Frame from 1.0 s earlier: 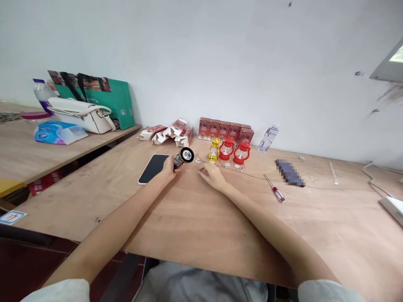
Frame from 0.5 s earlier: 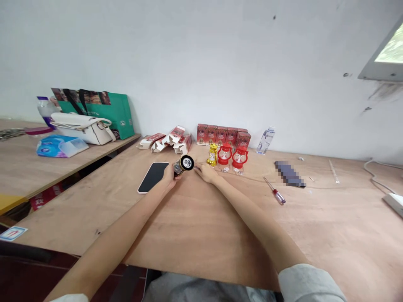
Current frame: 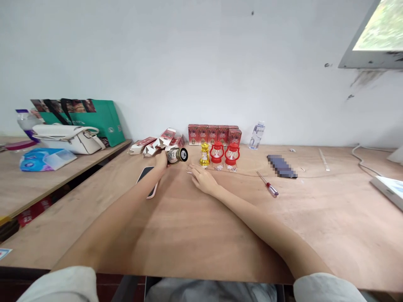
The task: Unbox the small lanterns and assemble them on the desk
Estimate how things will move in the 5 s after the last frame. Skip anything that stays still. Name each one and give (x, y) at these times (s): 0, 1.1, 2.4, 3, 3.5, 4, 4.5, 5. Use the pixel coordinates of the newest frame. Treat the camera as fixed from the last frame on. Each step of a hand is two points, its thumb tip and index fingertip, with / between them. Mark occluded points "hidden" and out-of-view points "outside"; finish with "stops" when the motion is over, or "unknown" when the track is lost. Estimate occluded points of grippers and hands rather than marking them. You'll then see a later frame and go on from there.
red lantern box: (234, 136) (234, 136) (234, 136) (234, 136) (234, 136) (234, 134) (235, 133) (260, 135)
right hand: (192, 176)/(186, 171) (199, 180)/(195, 179) (199, 181)/(195, 177) (194, 182)/(193, 174) (205, 165)/(200, 160) (237, 138)/(234, 126) (239, 139)/(238, 127) (265, 136)/(279, 134)

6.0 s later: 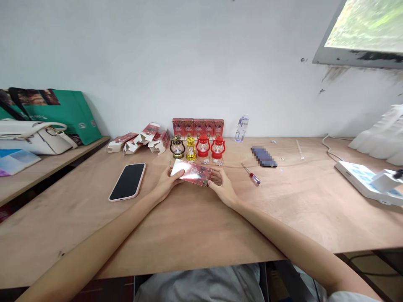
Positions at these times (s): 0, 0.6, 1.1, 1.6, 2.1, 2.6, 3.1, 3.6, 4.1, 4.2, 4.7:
red lantern box: (194, 173) (191, 169) (188, 168) (192, 172) (191, 166) (181, 157) (183, 166) (199, 183) (214, 178) (215, 175) (213, 170)
black mini lantern: hidden hidden hidden hidden (214, 166) (241, 166) stops
left hand: (185, 170)/(181, 167) (180, 167)/(179, 165) (175, 163)/(178, 163) (183, 172)/(179, 164) (180, 166)/(176, 163) (169, 159)/(174, 161) (169, 161)/(177, 162) (194, 203)/(193, 182) (198, 199)/(205, 191) (202, 200)/(202, 186) (200, 189)/(194, 182)
right hand: (207, 182)/(210, 170) (217, 182)/(218, 173) (213, 175)/(207, 178) (209, 177)/(208, 178) (227, 165)/(224, 166) (258, 153)/(255, 154) (240, 163)/(244, 155) (205, 194)/(214, 168) (215, 184)/(223, 171) (216, 182)/(223, 171) (213, 177)/(217, 170)

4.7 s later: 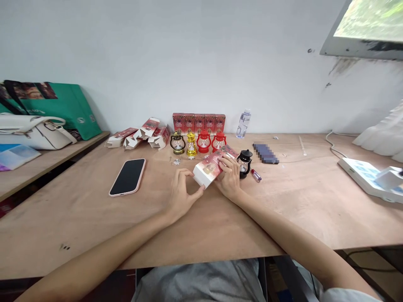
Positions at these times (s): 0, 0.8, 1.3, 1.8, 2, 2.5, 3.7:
red lantern box: (213, 166) (213, 164) (212, 165) (212, 165) (212, 165) (213, 165) (203, 170)
left hand: (200, 185)/(193, 177) (192, 188)/(198, 178) (197, 188)/(204, 178) (198, 188)/(207, 176) (197, 188)/(204, 174) (197, 187)/(200, 177) (181, 175)/(193, 169)
right hand: (213, 173)/(217, 166) (218, 171)/(215, 163) (221, 171)/(217, 160) (221, 170)/(222, 156) (221, 171)/(221, 156) (224, 172)/(218, 158) (214, 176)/(205, 165)

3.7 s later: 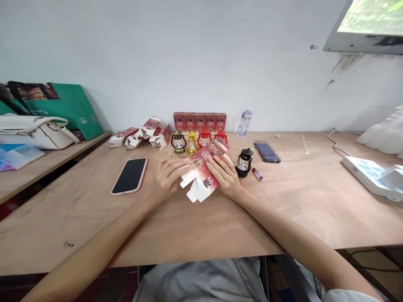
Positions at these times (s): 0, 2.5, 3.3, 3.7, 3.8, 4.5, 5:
red lantern box: (203, 169) (130, 127) stops
black mini lantern: (244, 164) (243, 162) (215, 178) (206, 172) stops
left hand: (182, 174)/(194, 168) (119, 121)/(110, 115) (214, 191)/(210, 179) (204, 183)/(197, 173) (203, 183)/(197, 172) (202, 182)/(199, 169) (201, 183)/(196, 171)
right hand: (214, 174)/(206, 164) (237, 162)/(260, 147) (220, 168)/(216, 166) (222, 166)/(224, 169) (220, 168)/(223, 173) (224, 166)/(222, 174) (220, 168)/(217, 175)

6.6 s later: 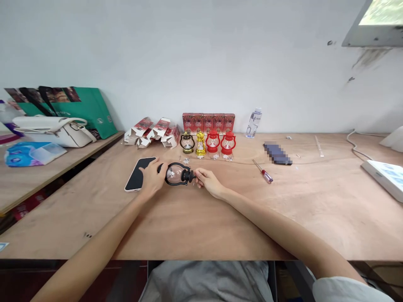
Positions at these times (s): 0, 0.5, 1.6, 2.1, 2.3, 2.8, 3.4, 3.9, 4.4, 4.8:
black mini lantern: (177, 174) (201, 175) (193, 171) (202, 171) (203, 170) (198, 169) (197, 174) (200, 178) (196, 173) (197, 174)
left hand: (166, 163)/(169, 167) (186, 167)/(189, 169) (180, 165)/(183, 170) (189, 164)/(195, 169) (190, 163)/(192, 168) (190, 161)/(187, 161) (205, 178)/(204, 164) (209, 182)/(209, 170) (203, 176)/(203, 166) (202, 177)/(203, 166)
right hand: (193, 170)/(194, 176) (213, 167)/(213, 172) (210, 164)/(209, 168) (220, 160)/(217, 165) (224, 162)/(222, 167) (247, 150)/(245, 152) (222, 173)/(221, 171) (209, 183)/(208, 185) (219, 175)/(218, 178) (243, 155)/(241, 156)

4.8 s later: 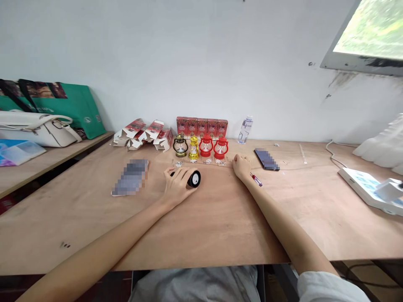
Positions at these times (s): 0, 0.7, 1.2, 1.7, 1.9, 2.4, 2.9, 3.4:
right hand: (235, 160)/(234, 162) (206, 177)/(206, 180) (200, 182)/(202, 185) (204, 179)/(205, 183) (223, 164)/(223, 167) (240, 160)/(239, 160) (200, 180)/(198, 182) (200, 181)/(199, 185)

